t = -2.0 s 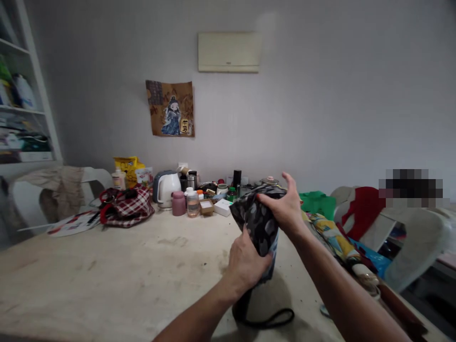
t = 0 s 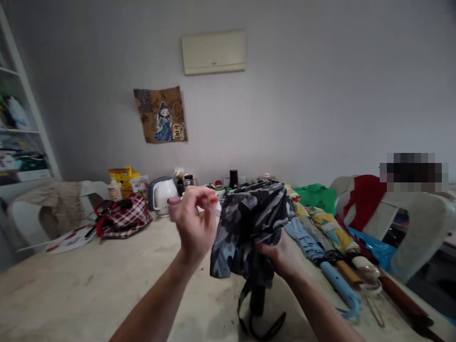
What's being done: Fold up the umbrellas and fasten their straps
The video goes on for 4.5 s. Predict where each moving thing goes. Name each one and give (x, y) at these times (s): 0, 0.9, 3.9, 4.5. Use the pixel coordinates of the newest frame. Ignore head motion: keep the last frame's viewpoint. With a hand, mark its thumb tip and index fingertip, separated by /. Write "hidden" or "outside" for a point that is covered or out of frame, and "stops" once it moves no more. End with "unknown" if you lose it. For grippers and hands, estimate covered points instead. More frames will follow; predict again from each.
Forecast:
grey camouflage umbrella: (253, 237) (250, 239) (251, 226) (259, 221)
left hand: (218, 193)/(215, 192) (267, 235)/(244, 206) (270, 299)/(259, 293) (210, 220)/(205, 212)
right hand: (252, 241)/(253, 226) (240, 248)/(244, 228) (249, 251)/(252, 244) (254, 252)/(255, 248)

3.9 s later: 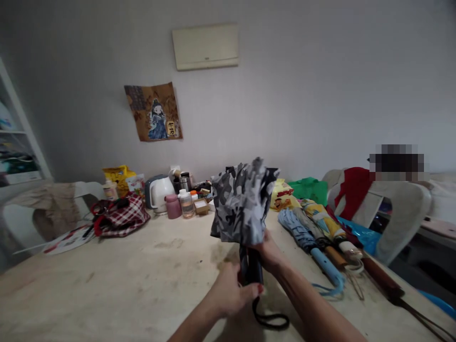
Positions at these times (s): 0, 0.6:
left hand: (263, 283)/(254, 279) (207, 215)/(201, 208)

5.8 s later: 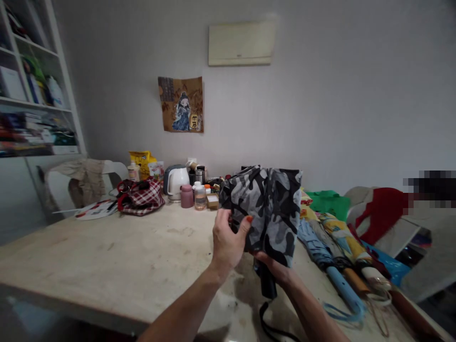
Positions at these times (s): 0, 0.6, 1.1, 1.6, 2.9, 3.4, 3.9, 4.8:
grey camouflage umbrella: (264, 223) (267, 221) (259, 222) (252, 223) (245, 216) (241, 229) (235, 221) (243, 246)
left hand: (241, 214)/(237, 218) (228, 212)/(225, 212) (294, 269)/(265, 222) (230, 230)/(229, 223) (268, 221)/(228, 191) (232, 214)/(238, 212) (230, 209)/(231, 205) (245, 235)/(254, 233)
right hand: (252, 250)/(255, 252) (255, 249)/(261, 260) unknown

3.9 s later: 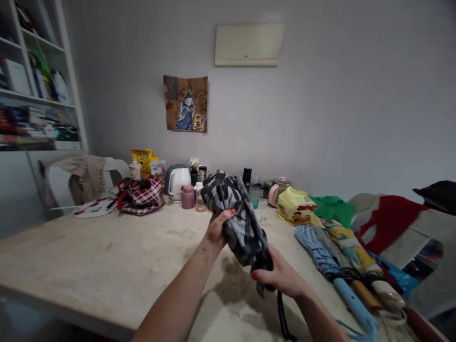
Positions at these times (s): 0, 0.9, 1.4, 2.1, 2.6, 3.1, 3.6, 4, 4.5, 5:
grey camouflage umbrella: (239, 226) (248, 254) (261, 252) (264, 245) (258, 237) (265, 245) (281, 247) (274, 241) (261, 245) (255, 243)
left hand: (235, 213)/(236, 209) (251, 243)/(259, 240) (263, 265)/(273, 255) (267, 266)/(273, 255) (264, 257)/(264, 251) (253, 228)/(261, 237) (235, 233)/(234, 254) (235, 210)/(233, 232) (262, 236)/(266, 241) (256, 230)/(260, 234)
right hand: (252, 272)/(250, 257) (266, 242)/(254, 214) (272, 206)/(266, 192) (270, 200)/(275, 191) (253, 216)/(260, 196) (268, 211)/(264, 205) (290, 213)/(279, 192) (282, 209)/(271, 200) (264, 216)/(251, 209) (247, 216)/(253, 205)

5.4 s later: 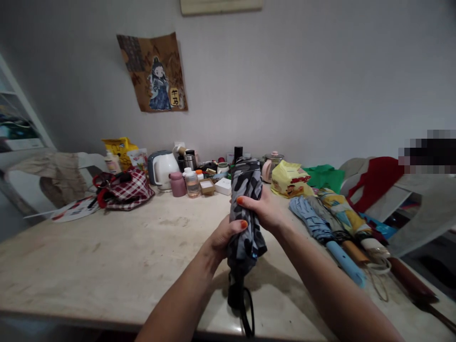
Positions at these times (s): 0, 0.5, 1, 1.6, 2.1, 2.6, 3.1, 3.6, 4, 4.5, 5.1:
grey camouflage umbrella: (245, 222) (233, 217) (219, 206) (226, 206) (220, 215) (216, 221) (245, 231) (251, 226) (249, 226) (251, 228) (253, 216)
left hand: (250, 222)/(254, 221) (238, 211)/(239, 211) (229, 205)/(227, 205) (239, 214)/(234, 208) (223, 210)/(228, 213) (209, 222)/(222, 228) (241, 226)/(251, 228) (259, 238)/(263, 233) (258, 233)/(255, 223) (258, 248)/(262, 230) (258, 249)/(261, 236)
right hand: (237, 197)/(240, 187) (241, 186)/(245, 177) (247, 213)/(239, 216) (239, 219)/(229, 218) (243, 225)/(234, 226) (257, 187)/(254, 177) (237, 201)/(241, 184) (247, 192)/(248, 185) (239, 193)/(247, 181) (246, 193)/(247, 185) (248, 201)/(245, 194)

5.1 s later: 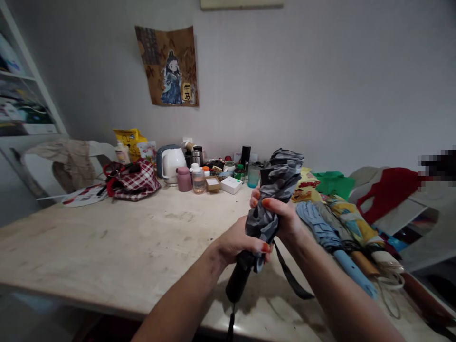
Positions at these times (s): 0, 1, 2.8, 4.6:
grey camouflage umbrella: (265, 217) (224, 199) (255, 204) (250, 216)
left hand: (269, 251)/(270, 238) (223, 223)/(236, 223) (257, 233)/(254, 225) (261, 229)/(256, 222)
right hand: (263, 201)/(258, 194) (252, 217)/(256, 220) (265, 202)/(270, 210) (254, 217)/(254, 222)

